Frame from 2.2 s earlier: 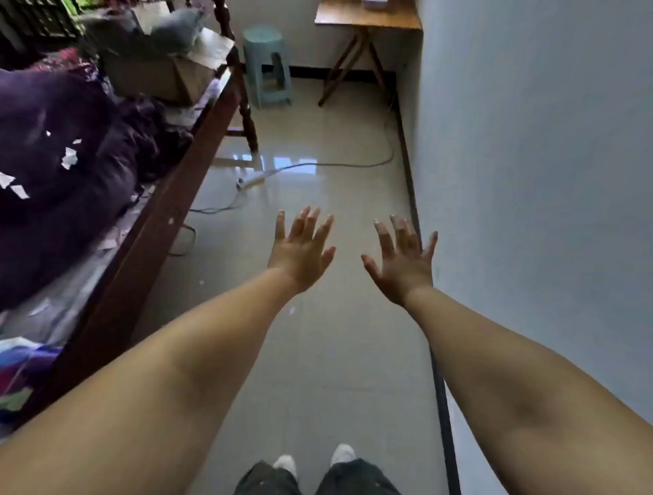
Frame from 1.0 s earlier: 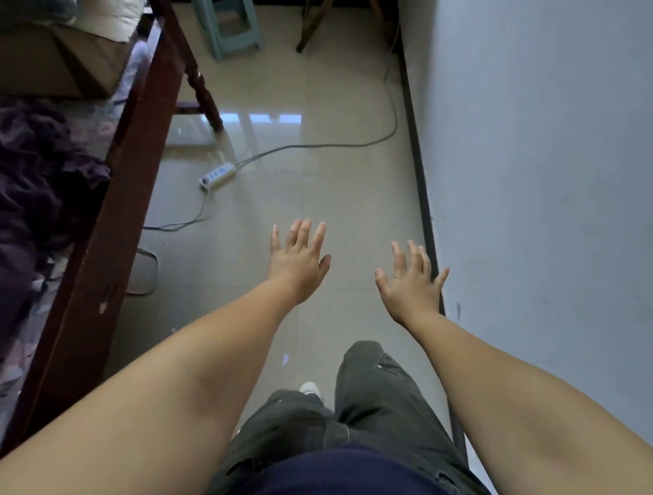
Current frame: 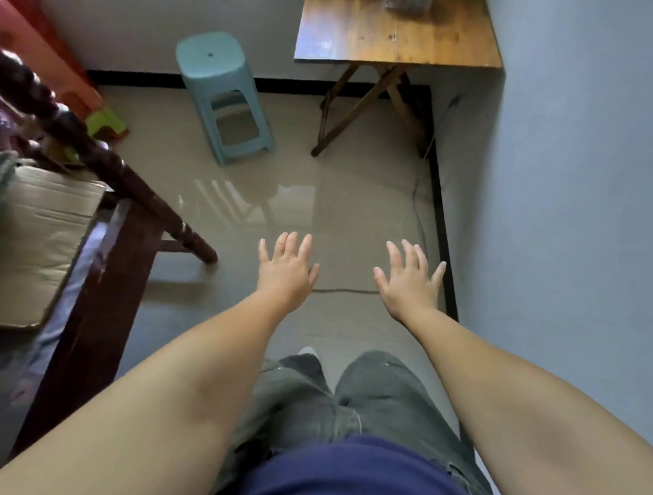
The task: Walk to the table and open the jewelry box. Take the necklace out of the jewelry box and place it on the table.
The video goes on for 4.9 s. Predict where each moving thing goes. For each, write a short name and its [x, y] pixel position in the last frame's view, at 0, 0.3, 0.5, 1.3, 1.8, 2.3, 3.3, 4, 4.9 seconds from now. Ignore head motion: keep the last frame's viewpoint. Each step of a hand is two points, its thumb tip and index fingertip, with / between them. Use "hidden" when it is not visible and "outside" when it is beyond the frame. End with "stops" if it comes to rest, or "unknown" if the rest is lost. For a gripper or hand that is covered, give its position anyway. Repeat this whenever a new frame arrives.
clear jewelry box with white lid: [408, 5] [408, 5] [408, 5] [408, 5] outside outside outside outside outside
silver necklace with pale blue heart pendant: hidden hidden hidden hidden hidden outside outside outside [336, 10]
left hand: [314, 260]/[304, 231] [351, 170]/[346, 149] [370, 115]/[363, 98] outside outside outside outside outside [339, 12]/[336, 10]
right hand: [379, 266]/[391, 242] [396, 174]/[406, 157] [418, 122]/[426, 108] [412, 6]/outside [410, 13]/outside outside outside outside [335, 34]/[340, 39]

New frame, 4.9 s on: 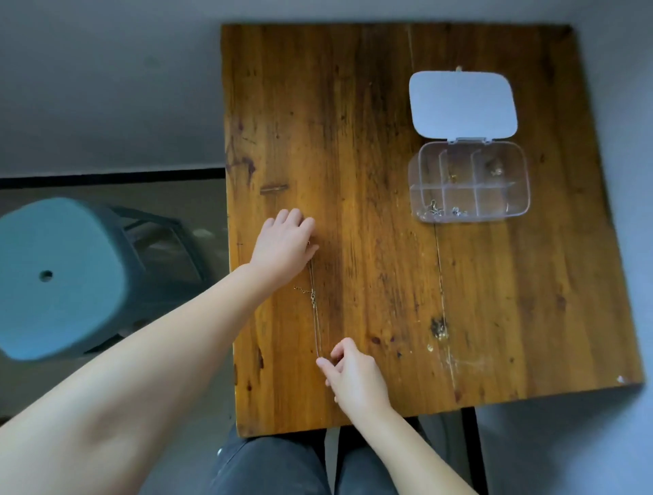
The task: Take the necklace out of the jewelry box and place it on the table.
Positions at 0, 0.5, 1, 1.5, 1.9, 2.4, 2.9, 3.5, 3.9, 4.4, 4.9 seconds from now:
silver necklace with pale blue heart pendant: [314, 304] [356, 279] stops
gold necklace with red pendant: [453, 176] [454, 177] [460, 179] [504, 196] [381, 291] [387, 323] stops
thin necklace with star pendant: [495, 168] [495, 168] [495, 168] [495, 168] [495, 168] [495, 168] [501, 167] [509, 165] [567, 200] [422, 288] [445, 298]
left hand: [314, 241]/[305, 230] [428, 220]/[426, 204] [426, 215]/[425, 212] [447, 199]/[437, 230] [378, 229]/[361, 241] [381, 242]/[376, 225] [431, 213]/[423, 212] [432, 213]/[425, 206] [516, 192]/[506, 215] [410, 234]/[395, 238] [420, 223]/[421, 194]
right hand: [320, 353]/[330, 354] [474, 169]/[452, 163] [455, 177]/[448, 176] [537, 174]/[522, 183] [381, 338]/[380, 336] [397, 311]/[396, 303] [504, 166]/[498, 166] [504, 165]/[496, 164] [558, 197]/[531, 186] [411, 332]/[414, 333] [468, 242]/[453, 236]

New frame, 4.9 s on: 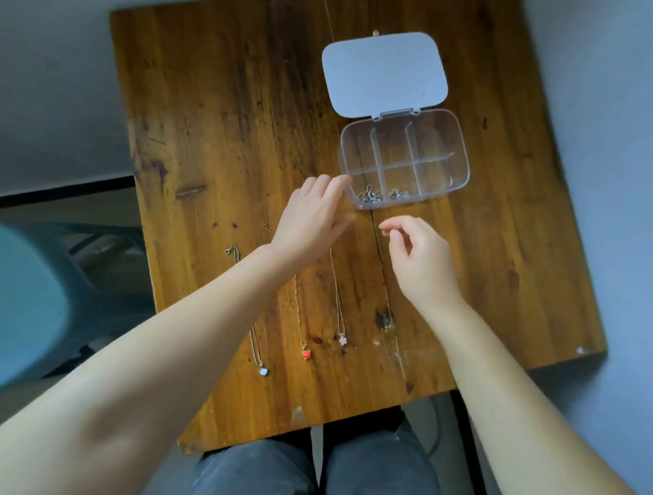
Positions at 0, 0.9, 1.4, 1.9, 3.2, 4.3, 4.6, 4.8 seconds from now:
silver necklace with round white pendant: [369, 195] [373, 192] [426, 185] [423, 271] [390, 290] stops
thin silver necklace with small crystal pendant: [399, 194] [399, 194] [399, 194] [399, 194] [399, 194] [408, 191] [468, 171] [488, 191]
left hand: [350, 211]/[347, 180] [355, 202]/[352, 177] [382, 212]/[391, 236] [388, 281]/[398, 297] [372, 221]/[371, 225] [368, 201]/[361, 197] [465, 199]/[463, 200] [453, 201]/[442, 234]
right hand: [394, 228]/[380, 223] [370, 191]/[368, 192] [481, 116]/[484, 120] [450, 219]/[441, 206] [412, 361]/[406, 343] [411, 188]/[406, 188] [483, 158]/[477, 160] [545, 175]/[552, 169]

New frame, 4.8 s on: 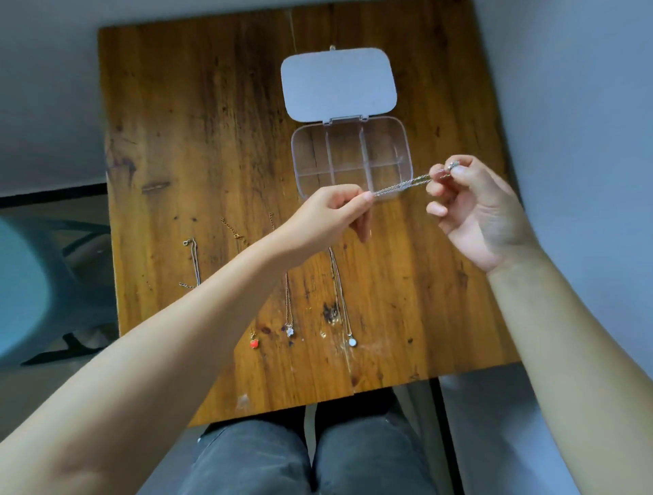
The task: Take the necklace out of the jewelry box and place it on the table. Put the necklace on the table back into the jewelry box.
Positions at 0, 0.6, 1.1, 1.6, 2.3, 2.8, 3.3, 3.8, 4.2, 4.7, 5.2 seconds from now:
silver necklace with pale blue heart pendant: [195, 264] [195, 264] [195, 264] [184, 300] [243, 202] [312, 151] [311, 157] stops
gold necklace with red pendant: [238, 240] [238, 240] [238, 240] [238, 240] [238, 240] [238, 240] [246, 279] [242, 302] [266, 203] [345, 135] [350, 151]
thin silver necklace with small crystal pendant: [403, 186] [402, 288] [397, 291] stops
left hand: [373, 194]/[366, 226] [399, 228]/[387, 226] [328, 256]/[328, 246] [213, 344]/[205, 345] [225, 218]/[224, 224] [301, 146]/[297, 144] [245, 315]/[228, 318] [240, 328]/[235, 330] [238, 232]/[234, 239] [340, 131]/[340, 134] [325, 221]/[326, 208]
right hand: [446, 169]/[449, 164] [410, 337]/[409, 338] [389, 292]/[382, 294] [207, 290]/[204, 291] [288, 174]/[279, 181] [317, 135]/[308, 141] [254, 257]/[245, 259] [249, 323]/[245, 318] [294, 166]/[292, 183] [361, 114]/[347, 116] [363, 244]/[350, 249]

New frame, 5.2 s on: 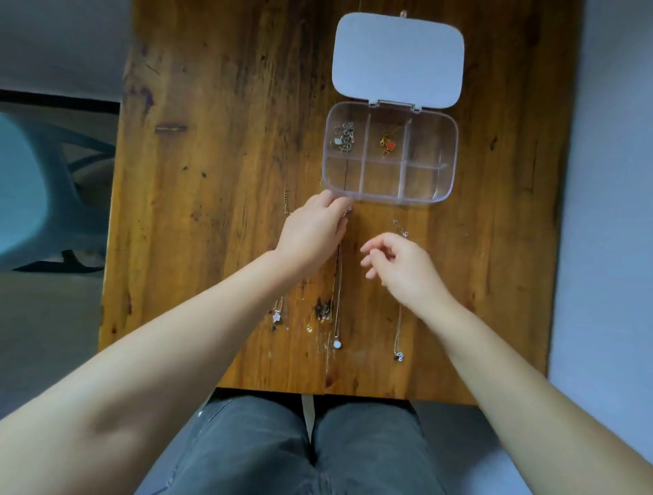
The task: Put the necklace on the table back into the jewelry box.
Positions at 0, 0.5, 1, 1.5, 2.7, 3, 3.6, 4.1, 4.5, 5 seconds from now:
thin necklace with star pendant: [279, 304] [279, 304] [279, 304] [279, 304] [279, 304] [279, 304] [279, 304] [274, 271] [286, 275] [512, 278]
silver necklace with round white pendant: [338, 281] [338, 284] [352, 186] stops
thin silver necklace with small crystal pendant: [398, 322] [398, 322] [398, 322] [398, 322] [412, 250] [416, 149] [385, 187] stops
left hand: [342, 214]/[347, 199] [343, 218]/[342, 220] [347, 136]/[346, 138] [346, 174]/[344, 167] [421, 212]/[422, 215] [360, 128]/[367, 131] [342, 153]/[346, 158] [289, 207]/[288, 199] [301, 210]/[297, 208] [525, 204]/[524, 206]
right hand: [376, 249]/[361, 251] [337, 339]/[341, 335] [374, 204]/[377, 205] [395, 188]/[389, 186] [407, 255]/[400, 259] [474, 165]/[460, 171] [405, 180]/[395, 174] [281, 319]/[293, 306] [294, 314]/[295, 306] [483, 326]/[488, 329]

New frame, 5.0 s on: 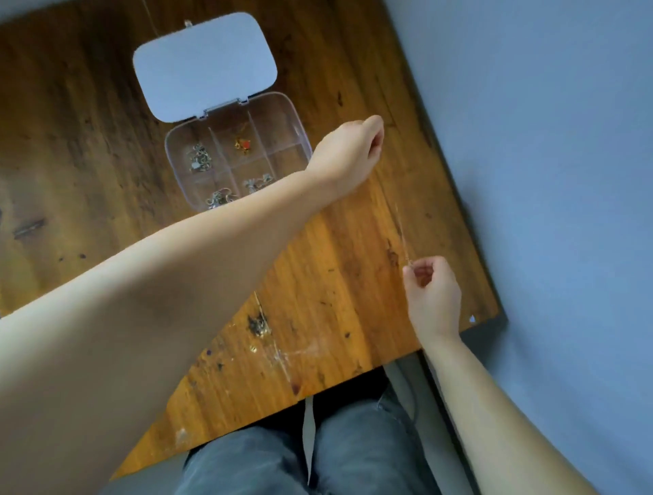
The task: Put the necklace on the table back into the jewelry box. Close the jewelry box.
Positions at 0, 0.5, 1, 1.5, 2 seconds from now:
clear jewelry box with white lid: [225, 111] [225, 111] [231, 114] [242, 148] [248, 160]
left hand: [375, 141]/[378, 143] [354, 143]/[359, 125] [155, 102]/[148, 94] [157, 130]/[158, 117] [177, 204]/[183, 160]
right hand: [409, 266]/[413, 267] [404, 225]/[405, 226] [269, 44]/[271, 38] [296, 99]/[289, 92] [303, 137]/[296, 108]

